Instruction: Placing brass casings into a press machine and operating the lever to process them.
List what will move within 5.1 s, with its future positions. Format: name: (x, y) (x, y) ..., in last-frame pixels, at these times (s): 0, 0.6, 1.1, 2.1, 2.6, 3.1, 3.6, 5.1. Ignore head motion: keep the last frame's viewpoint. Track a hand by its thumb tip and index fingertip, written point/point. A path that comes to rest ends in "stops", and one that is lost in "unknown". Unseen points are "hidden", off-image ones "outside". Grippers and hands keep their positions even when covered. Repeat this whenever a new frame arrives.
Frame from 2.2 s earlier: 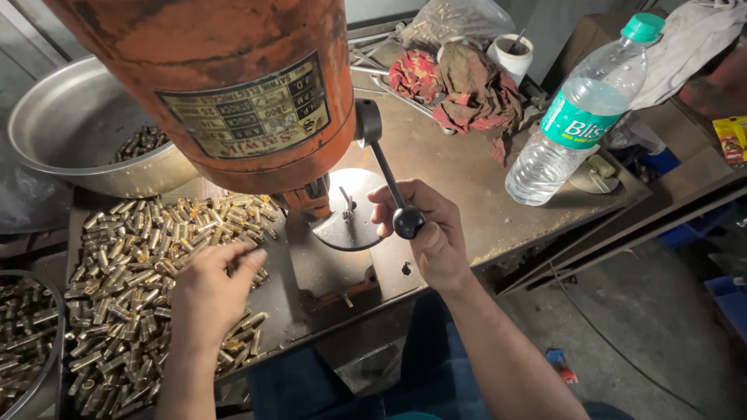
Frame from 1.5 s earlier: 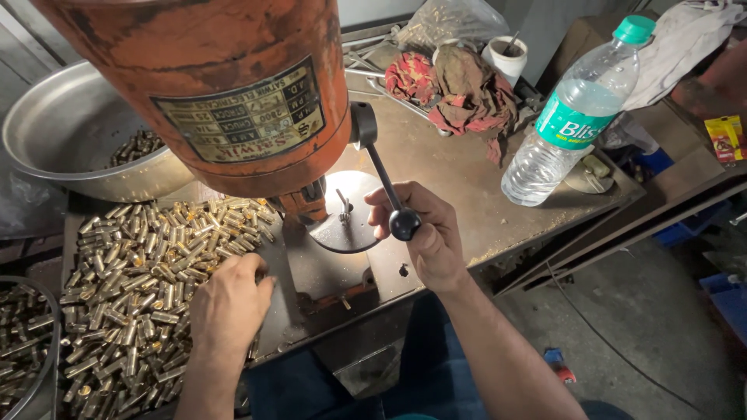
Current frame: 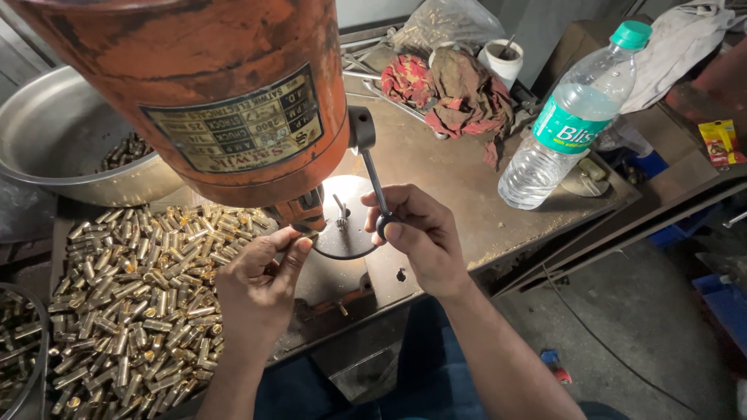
brass casing: hidden hidden hidden hidden hidden (261, 230) (301, 233) (304, 235)
left hand: (307, 242)/(296, 229) (305, 243)/(298, 228) (218, 239)/(222, 240) (242, 263)/(247, 260) (256, 233)/(273, 227) (271, 229)/(266, 214) (298, 240)/(290, 227) (304, 242)/(296, 231)
right hand: (388, 228)/(369, 203) (435, 245)/(369, 204) (436, 244)/(371, 200) (433, 241)/(369, 203) (434, 238)/(369, 200) (440, 244)/(366, 205) (450, 243)/(366, 206) (433, 250)/(366, 202)

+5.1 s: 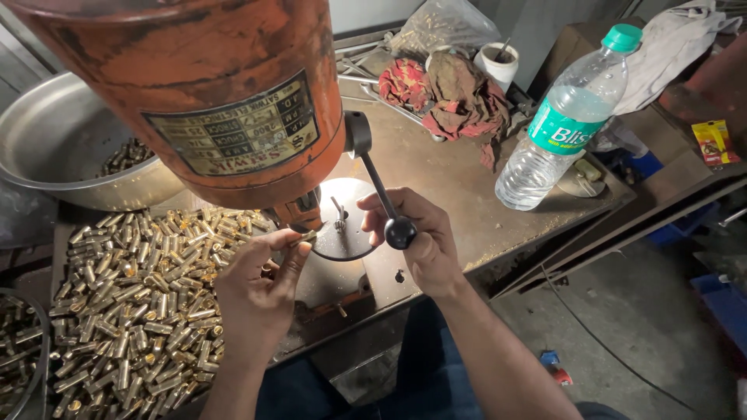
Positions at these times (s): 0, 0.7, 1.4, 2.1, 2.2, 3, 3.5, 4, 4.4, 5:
left hand: (303, 246)/(296, 235) (258, 261)/(269, 247) (269, 249)/(262, 234) (303, 244)/(293, 232) (305, 245)/(294, 232) (304, 247)/(294, 234) (301, 247)/(296, 232) (251, 252)/(243, 239) (257, 282)/(250, 263) (280, 248)/(278, 236)
right hand: (432, 252)/(365, 205) (430, 247)/(365, 202) (431, 244)/(367, 205) (429, 244)/(366, 206) (422, 239)/(368, 207) (386, 231)/(367, 207) (431, 250)/(366, 203) (428, 247)/(365, 203) (428, 245)/(366, 203) (441, 247)/(368, 203)

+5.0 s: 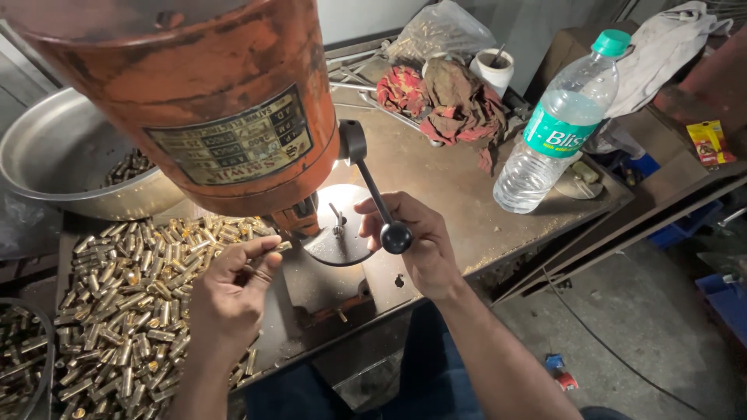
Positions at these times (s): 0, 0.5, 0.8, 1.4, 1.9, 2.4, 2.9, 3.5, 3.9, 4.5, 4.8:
brass casing: (280, 247) (301, 244) (301, 245) (302, 246) hidden hidden hidden hidden hidden hidden hidden
left hand: (279, 256)/(276, 244) (301, 249)/(290, 242) (302, 252)/(293, 240) (302, 252)/(294, 241) (248, 248)/(249, 249) (251, 288)/(241, 268) (257, 297)/(245, 280) (293, 254)/(286, 240) (301, 252)/(290, 241) stops
right hand: (433, 253)/(363, 211) (400, 244)/(362, 212) (381, 238)/(363, 213) (377, 236)/(363, 212) (422, 260)/(361, 210) (419, 257)/(359, 213) (418, 254)/(363, 211) (422, 255)/(364, 211) (402, 246)/(362, 212) (380, 238)/(363, 212) (380, 235)/(361, 211)

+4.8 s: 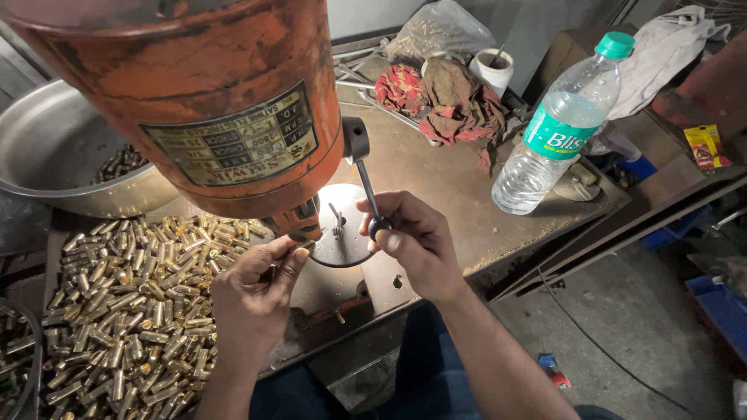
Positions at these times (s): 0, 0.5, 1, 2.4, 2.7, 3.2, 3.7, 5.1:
press lever with black ball knob: (371, 201) (383, 205) (381, 205) (382, 202) (381, 202) (380, 202) (380, 205) (373, 172)
brass casing: (302, 245) (294, 248) (285, 258) (285, 251) (286, 252) hidden hidden hidden
left hand: (302, 253)/(292, 240) (297, 259)/(283, 243) (302, 267)/(279, 255) (279, 264)/(274, 250) (282, 267)/(274, 250) (147, 266)/(164, 276) (227, 264)/(241, 254) (269, 254)/(258, 238)
right hand: (383, 235)/(364, 210) (430, 256)/(364, 210) (427, 256)/(364, 209) (428, 255)/(364, 210) (428, 254)/(364, 209) (427, 253)/(363, 209) (427, 254)/(365, 212) (439, 209)/(343, 185)

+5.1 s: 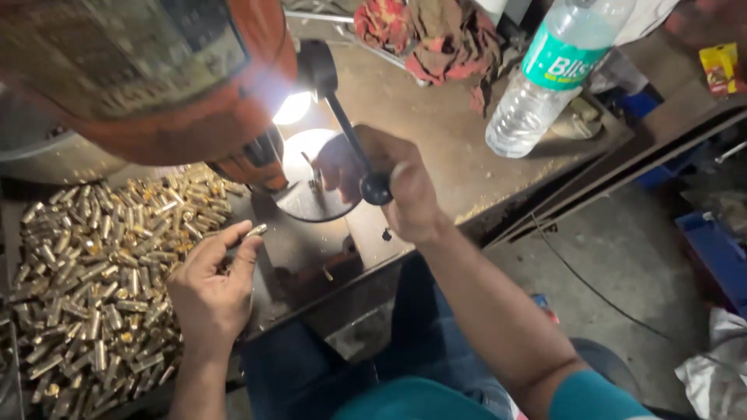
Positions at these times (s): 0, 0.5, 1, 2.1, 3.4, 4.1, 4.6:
press lever with black ball knob: (355, 146) (373, 191) (363, 190) (369, 190) stops
brass casing: (254, 232) (276, 238) (288, 233) (285, 236) hidden hidden hidden
brass casing: hidden hidden hidden hidden hidden (244, 224) (286, 231)
left hand: (256, 238)/(243, 222) (273, 249)/(267, 236) (289, 242)/(277, 230) (287, 243)/(278, 230) (219, 232)/(223, 210) (238, 227)/(237, 219) (284, 243)/(274, 227)
right hand: (419, 178)/(327, 163) (447, 236)/(346, 215) (393, 222)/(345, 197) (416, 248)/(343, 201) (412, 240)/(346, 200) (412, 235)/(344, 199) (386, 213)/(335, 187)

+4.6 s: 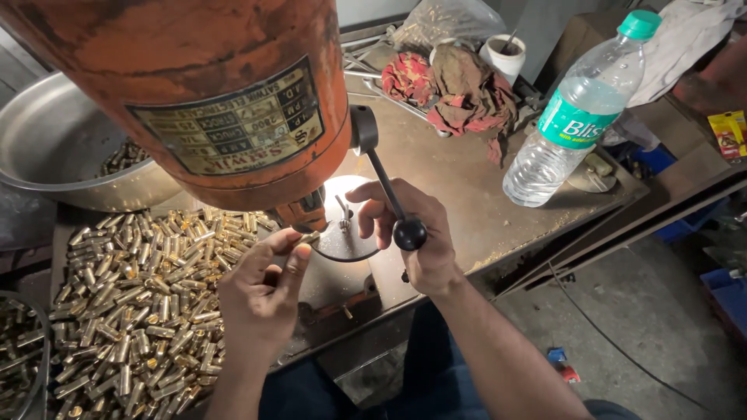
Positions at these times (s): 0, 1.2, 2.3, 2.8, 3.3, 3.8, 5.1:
press lever with black ball knob: (392, 196) (377, 194) (388, 197) (388, 197) (388, 197) (381, 197) (389, 198)
brass casing: hidden hidden hidden (265, 226) (302, 239) (306, 239) hidden
left hand: (304, 250)/(295, 233) (306, 246)/(295, 236) (254, 250)/(256, 242) (260, 235)/(260, 226) (300, 247)/(291, 233) (306, 245)/(295, 234) (231, 242)/(228, 236)
right hand: (412, 226)/(357, 195) (377, 222)/(360, 183) (432, 250)/(358, 198) (435, 249)/(360, 201) (432, 250)/(359, 200) (391, 231)/(364, 196) (436, 254)/(363, 202)

